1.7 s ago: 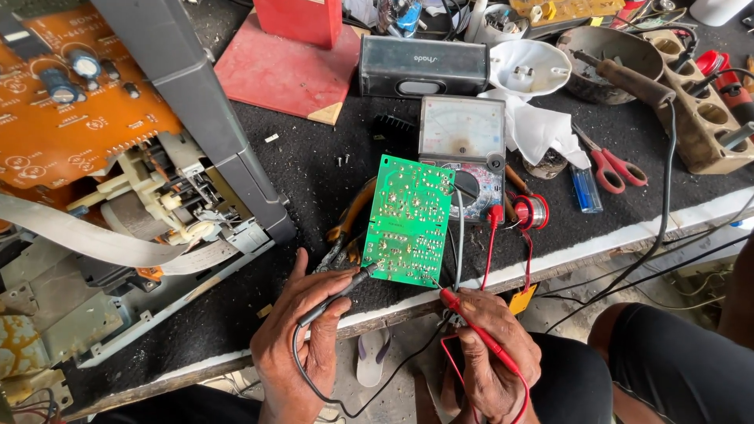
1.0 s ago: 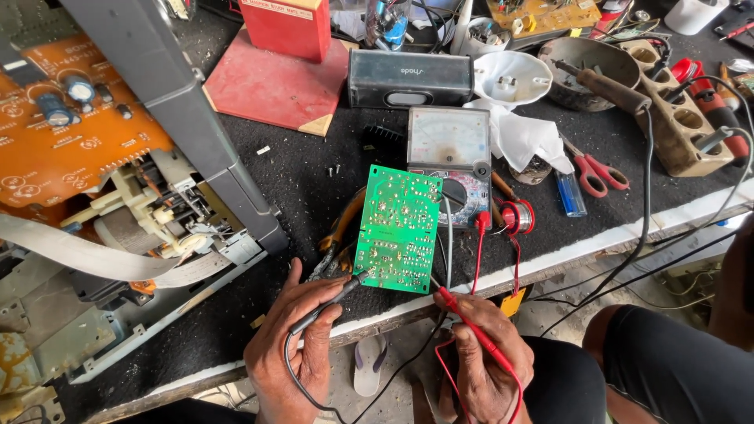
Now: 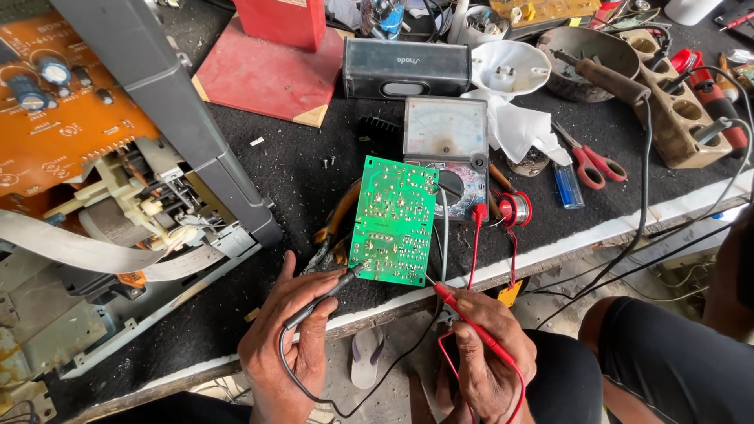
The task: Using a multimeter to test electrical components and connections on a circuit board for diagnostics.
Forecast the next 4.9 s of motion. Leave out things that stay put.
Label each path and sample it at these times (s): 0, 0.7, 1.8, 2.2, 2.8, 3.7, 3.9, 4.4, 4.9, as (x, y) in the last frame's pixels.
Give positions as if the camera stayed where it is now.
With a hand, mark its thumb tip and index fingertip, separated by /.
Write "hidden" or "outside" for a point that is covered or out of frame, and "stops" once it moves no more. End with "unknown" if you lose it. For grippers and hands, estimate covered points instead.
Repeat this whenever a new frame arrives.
right hand: (455, 325)/(459, 306) (448, 325)/(448, 307) (448, 327)/(444, 307) stops

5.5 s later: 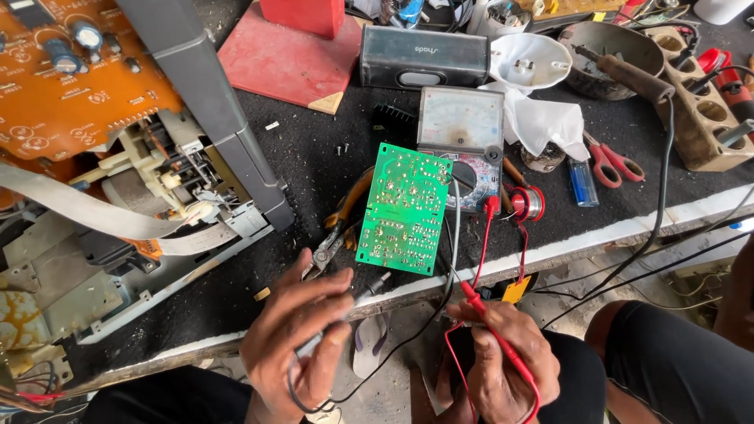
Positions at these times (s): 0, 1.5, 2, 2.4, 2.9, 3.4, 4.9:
black multimeter probe: (309, 347) (495, 372) (483, 324) (479, 316) (476, 316) (476, 316) (469, 312)
red multimeter probe: (496, 332) (342, 381) (319, 307) (324, 300) (324, 294) (324, 292) (323, 287)
left hand: (343, 324)/(344, 299) (358, 365)/(327, 371) (355, 294)/(347, 273) (362, 288)/(354, 270) (360, 284)/(357, 267) (361, 282)/(358, 264) (357, 277)/(356, 260)
right hand: (477, 332)/(487, 315) (482, 345)/(490, 338) (469, 323)/(475, 307) (464, 317)/(470, 299) (462, 318)/(466, 302) (461, 319)/(465, 303) (453, 316)/(460, 303)

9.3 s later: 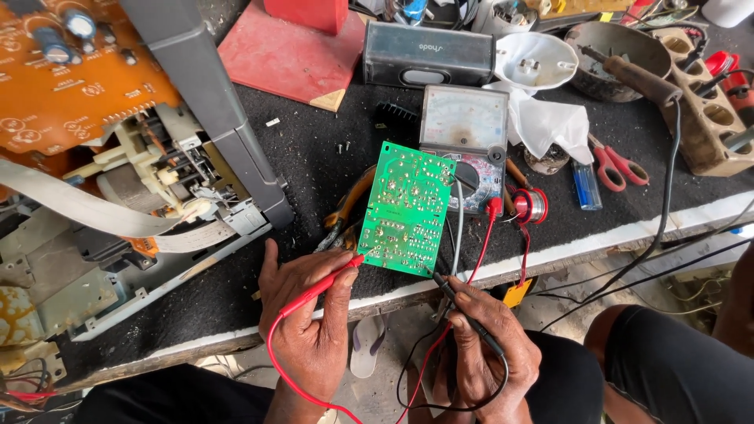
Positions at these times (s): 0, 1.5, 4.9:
black multimeter probe: (468, 314) (424, 360) (435, 380)
red multimeter probe: (322, 285) (410, 404) hidden
left hand: (357, 275)/(356, 258) (373, 396)/(370, 370) (392, 414)/(407, 386)
right hand: (451, 319)/(458, 301) (388, 383)/(396, 369) (409, 386)/(415, 374)

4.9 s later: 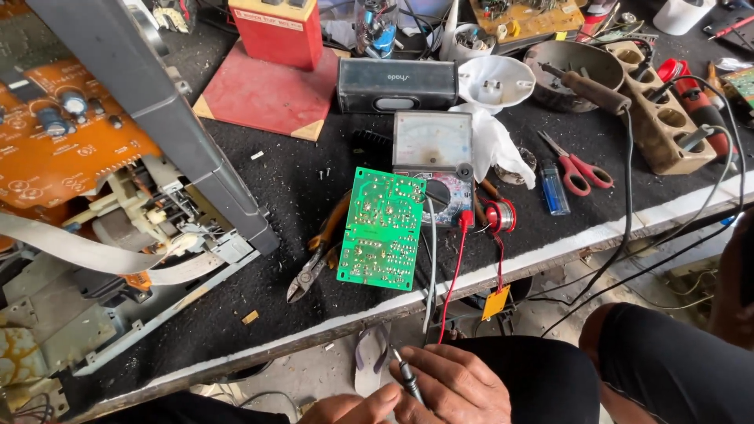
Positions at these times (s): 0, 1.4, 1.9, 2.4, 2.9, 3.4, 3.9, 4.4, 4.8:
black multimeter probe: (412, 385) (313, 356) (331, 320) (341, 323) (345, 331) (344, 323) (347, 322) stops
red multimeter probe: hidden (483, 352) (464, 336) (465, 336) (463, 334) (461, 338) stops
left hand: outside/(392, 394) (335, 343)/(336, 310) (355, 317)/(343, 295) (363, 320)/(353, 298) (364, 323)/(355, 305) (366, 318)/(355, 299) (368, 315)/(360, 298) stops
right hand: (388, 393)/(394, 381) (443, 333)/(454, 318) (438, 329)/(448, 312) (438, 328)/(445, 313) (435, 329)/(444, 313) (434, 331)/(441, 319) stops

